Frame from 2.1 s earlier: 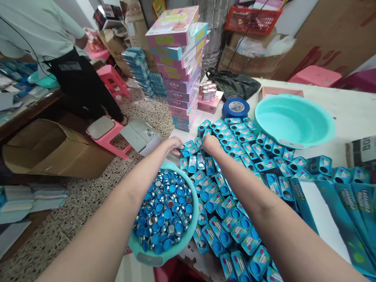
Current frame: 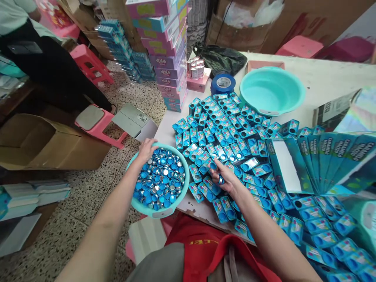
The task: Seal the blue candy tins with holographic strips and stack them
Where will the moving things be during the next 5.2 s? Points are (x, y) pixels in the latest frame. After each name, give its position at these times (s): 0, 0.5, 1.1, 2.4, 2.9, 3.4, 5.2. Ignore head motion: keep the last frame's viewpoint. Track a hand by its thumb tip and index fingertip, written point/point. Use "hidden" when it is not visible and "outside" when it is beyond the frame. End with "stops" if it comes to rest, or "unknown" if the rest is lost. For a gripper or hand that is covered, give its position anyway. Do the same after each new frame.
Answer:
handful of small blue and silver round tins: (215, 169) (208, 186) (231, 199) (218, 181) (211, 170) (203, 160) hidden
left hand: (157, 145)/(157, 141) (206, 179)/(207, 176) (195, 176)/(199, 171) (197, 193)/(197, 185) (195, 193)/(198, 184) (204, 168)/(202, 159) (170, 133)/(170, 131)
right hand: (211, 157)/(208, 165) (205, 169)/(205, 183) (223, 184)/(223, 185) (211, 180)/(215, 180) (192, 157)/(192, 152) (203, 148)/(204, 151) (188, 152)/(187, 147)

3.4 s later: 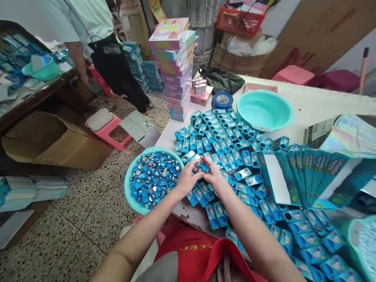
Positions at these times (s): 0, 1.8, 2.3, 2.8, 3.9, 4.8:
left hand: (200, 172)/(199, 164) (173, 139)/(173, 138) (176, 145)/(174, 146) (174, 146)/(174, 145) (165, 160)/(164, 162) (177, 151)/(177, 147)
right hand: (201, 154)/(201, 157) (187, 158)/(187, 154) (187, 158)/(187, 154) (187, 158)/(187, 155) (213, 186)/(216, 189) (201, 185)/(203, 181)

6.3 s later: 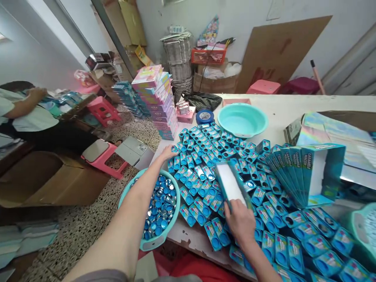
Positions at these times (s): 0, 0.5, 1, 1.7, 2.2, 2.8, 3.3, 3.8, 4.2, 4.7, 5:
teal display carton with white interior: (231, 184) (221, 186) (224, 197) (225, 194) (225, 194) (223, 193) (229, 200) (223, 196) (225, 185) stops
bunch of blue candy packs: (174, 150) (175, 148) (222, 181) (223, 167) (221, 167) (221, 166) (224, 161) stops
bunch of blue candy packs: hidden hidden hidden (178, 161) (175, 164) (172, 155) (234, 190) (228, 181) (228, 176) stops
bunch of blue candy packs: hidden hidden hidden hidden hidden hidden hidden hidden hidden (183, 148) (187, 154)
left hand: (175, 153)/(172, 146) (177, 151)/(171, 139) (229, 184)/(226, 163) (183, 164)/(175, 153) (174, 163)/(180, 156) (174, 159)/(170, 146) (228, 197)/(242, 178) (227, 187)/(236, 171) (187, 159)/(181, 151) (185, 141)/(173, 138) unknown
right hand: (228, 201)/(231, 207) (223, 198)/(230, 192) (237, 200)/(236, 199) (228, 189)/(237, 180) (218, 177)/(223, 162) (222, 178)/(223, 164) (240, 186)/(234, 169) (229, 197)/(230, 177) (219, 189)/(233, 175) (222, 189)/(231, 177) (223, 189)/(231, 176)

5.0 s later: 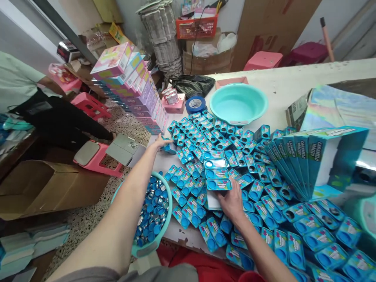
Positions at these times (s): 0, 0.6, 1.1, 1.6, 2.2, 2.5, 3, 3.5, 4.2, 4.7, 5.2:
teal display carton with white interior: (217, 185) (218, 184) (217, 176) (217, 177) (221, 171) (219, 173) (221, 181) stops
teal display carton with white interior: (336, 162) (336, 162) (336, 162) (336, 162) (336, 162) (336, 162) (336, 162) (349, 154) outside (271, 214) (271, 211)
bunch of blue candy packs: (177, 150) (193, 184) (223, 192) (224, 195) (223, 191) (222, 194) (223, 196) stops
right hand: (217, 187)/(225, 173) (230, 196)/(231, 182) (232, 204)/(232, 188) (233, 205)/(230, 189) (234, 204)/(227, 191) (228, 205)/(228, 191) (270, 195)/(286, 182) (305, 174)/(307, 183) (284, 240)/(288, 243) (255, 223)/(263, 230) (249, 220)/(261, 227)

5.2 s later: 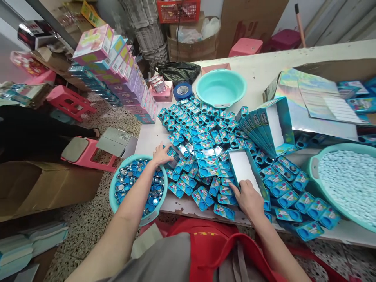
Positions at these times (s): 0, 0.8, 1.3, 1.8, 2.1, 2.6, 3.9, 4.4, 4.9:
teal display carton with white interior: (247, 174) (244, 172) (242, 173) (247, 169) (247, 169) (247, 169) (247, 162) (247, 161) (244, 163)
bunch of blue candy packs: (172, 157) (206, 138) (246, 153) (253, 150) stops
blue candy pack: (224, 211) (224, 211) (224, 211) (225, 210) (223, 214) (218, 212) (257, 177) (252, 177) (248, 176)
left hand: (173, 161)/(173, 146) (209, 150)/(208, 112) (251, 166)/(273, 153) (199, 205)/(211, 198) (207, 208)/(207, 189) (207, 208)/(211, 188) (259, 188)/(263, 166) (262, 185)/(279, 176) (244, 209)/(240, 201)
right hand: (231, 184)/(240, 188) (262, 186)/(259, 180) (258, 186)/(254, 179) (229, 220)/(233, 210) (218, 217)/(227, 213) (218, 219)/(226, 202) (248, 189)/(263, 175) (250, 187)/(257, 172) (255, 184)/(255, 173)

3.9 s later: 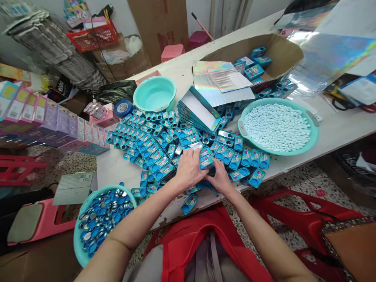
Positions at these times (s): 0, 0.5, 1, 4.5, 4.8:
teal display carton with white interior: (196, 150) (195, 149) (196, 152) (169, 129) (169, 129)
left hand: (205, 168)/(201, 149) (204, 166)/(213, 151) (197, 193)/(195, 188) (122, 186)/(124, 182) (119, 187)/(121, 183)
right hand: (203, 173)/(208, 156) (205, 170)/(204, 155) (208, 165)/(205, 156) (157, 207)/(155, 194) (153, 213)/(152, 195)

